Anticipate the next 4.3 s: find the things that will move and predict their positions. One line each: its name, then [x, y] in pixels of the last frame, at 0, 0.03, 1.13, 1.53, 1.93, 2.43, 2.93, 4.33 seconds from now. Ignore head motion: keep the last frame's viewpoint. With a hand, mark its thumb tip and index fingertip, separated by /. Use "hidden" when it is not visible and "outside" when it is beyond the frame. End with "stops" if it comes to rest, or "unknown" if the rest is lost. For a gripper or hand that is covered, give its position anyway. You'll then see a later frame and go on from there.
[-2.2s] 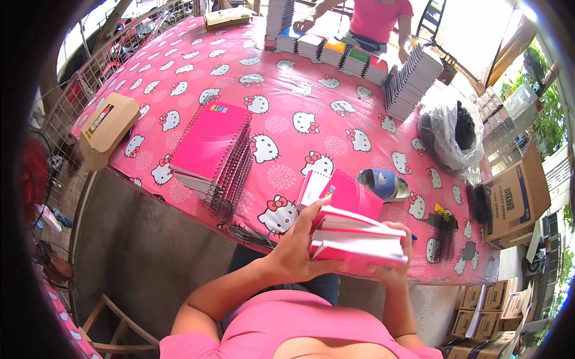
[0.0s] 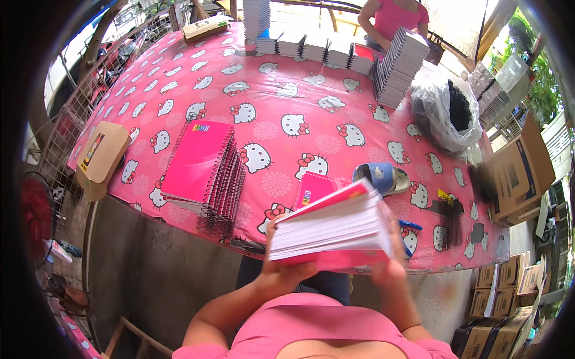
stack of unbound pink notebooks: [331, 230] [341, 224] [334, 205] [345, 207] stops
pink notebook: hidden hidden [342, 184] [353, 176] [371, 162] [337, 182] [350, 182] [347, 180]
left hand: [319, 269]/[292, 221] [330, 268]/[305, 220] [318, 187]/[302, 164] [316, 180]/[298, 142] [302, 171]/[284, 132] [329, 189]/[329, 146] [364, 177]/[361, 169] [369, 185]/[367, 172]
right hand: [396, 245]/[392, 207] [393, 255]/[388, 213] [368, 187]/[373, 182] [373, 183]/[382, 174] [386, 174]/[401, 165] [352, 184]/[366, 171] [434, 201]/[444, 200] [388, 184]/[393, 174]

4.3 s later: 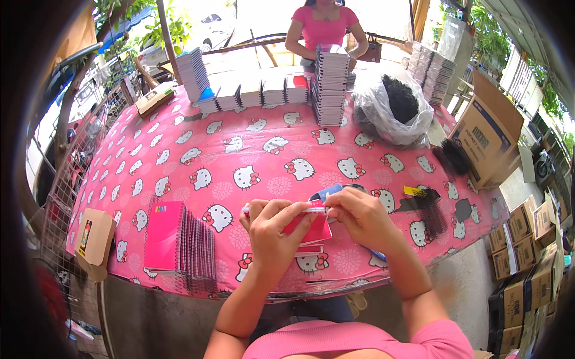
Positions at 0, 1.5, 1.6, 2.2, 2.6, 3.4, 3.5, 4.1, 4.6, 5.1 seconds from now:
pink notebook: [289, 220] [297, 222] [300, 223] [297, 222] [295, 223] [293, 225] [293, 224] [292, 225] [299, 224] [303, 222]
blue slide sandal: [334, 193] [326, 180] [374, 165] [319, 195] [319, 195] [319, 195] [319, 195] [315, 193] [334, 169] [357, 168]
black spiral binding coil: [346, 211] [345, 212] [348, 213] [344, 207] [318, 203] [321, 212] [321, 208] [332, 209] [350, 215] [325, 211]
left hand: [311, 217]/[305, 207] [310, 216]/[292, 205] [305, 214]/[286, 205] [295, 216]/[281, 206] [294, 215]/[283, 207] [292, 220]/[281, 212] [293, 219]/[282, 212] [290, 223]/[278, 215] [300, 221]/[283, 212] [291, 218]/[271, 200]
right hand: [327, 212]/[330, 201] [344, 187]/[336, 168] [342, 188]/[332, 169] [357, 223]/[361, 214] [303, 246]/[317, 197] [312, 218]/[315, 210] [313, 217]/[317, 207] [335, 194]/[338, 183] [340, 188]/[346, 173] [333, 192]/[330, 174]

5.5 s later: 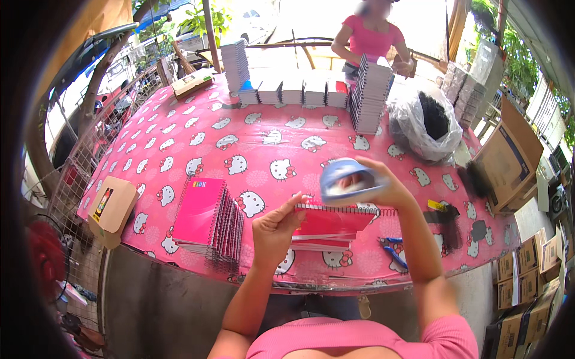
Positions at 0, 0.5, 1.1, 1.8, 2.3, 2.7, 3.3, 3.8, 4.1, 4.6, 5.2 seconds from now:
pink notebook: [332, 220] [329, 184] [320, 215] [203, 212] [197, 212] [194, 209] stops
pink notebook: hidden [339, 214] [339, 214] [339, 214] [339, 214] [339, 214] [339, 214] [353, 202] [319, 215] [317, 216] [297, 204]
blue slide sandal: [350, 182] [373, 199] stops
blue-handled cutting pliers: [392, 249] [392, 249] [350, 254] [396, 236] stops
black spiral binding coil: [346, 209] [346, 189] [339, 217] [186, 192] [181, 200] stops
left hand: [302, 215]/[297, 194] [322, 221]/[325, 209] [324, 242]/[325, 235] [171, 217]/[169, 226] [164, 227]/[160, 221] [146, 263]/[131, 248] [281, 209]/[272, 193] [275, 204]/[257, 183] [320, 214]/[311, 182] [341, 211]/[337, 201] [313, 200]/[314, 189]
right hand: [352, 202]/[345, 182] [394, 235]/[397, 208] [351, 269]/[359, 241] [380, 226]/[388, 205] [210, 153]/[211, 168] [262, 276]/[246, 265] [429, 284]/[450, 267] [360, 206]/[373, 193] [332, 222]/[345, 201] [430, 215]/[434, 211] [334, 133]/[335, 129]

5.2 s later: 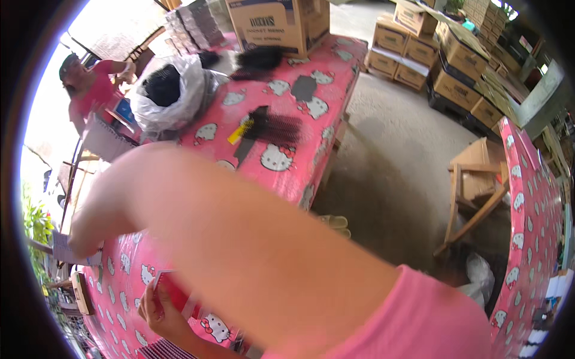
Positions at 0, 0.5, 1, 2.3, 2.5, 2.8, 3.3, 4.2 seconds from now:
pink notebook: [171, 292] [173, 288] [172, 290] [170, 294] [170, 292] [170, 285] [172, 285] [156, 288]
blue slide sandal: [184, 222] [184, 222] [184, 222] [184, 222] [193, 213] [169, 179] [172, 181] hidden
black spiral binding coil: hidden hidden [178, 246] [184, 256] [181, 253] [185, 250] [177, 244] [147, 259]
left hand: [163, 288]/[154, 283] [166, 286]/[155, 283] [172, 279]/[162, 280] [178, 280]/[165, 277] [178, 278]/[160, 277] [180, 271]/[160, 273] [178, 273]/[165, 278] [153, 279]/[143, 279]
right hand: [123, 220]/[122, 215] [87, 270]/[84, 265] [184, 260]/[165, 262] [183, 268]/[172, 258] [207, 209]/[186, 196] [182, 205]/[176, 195] [176, 211]/[170, 202] [190, 303]/[142, 252]

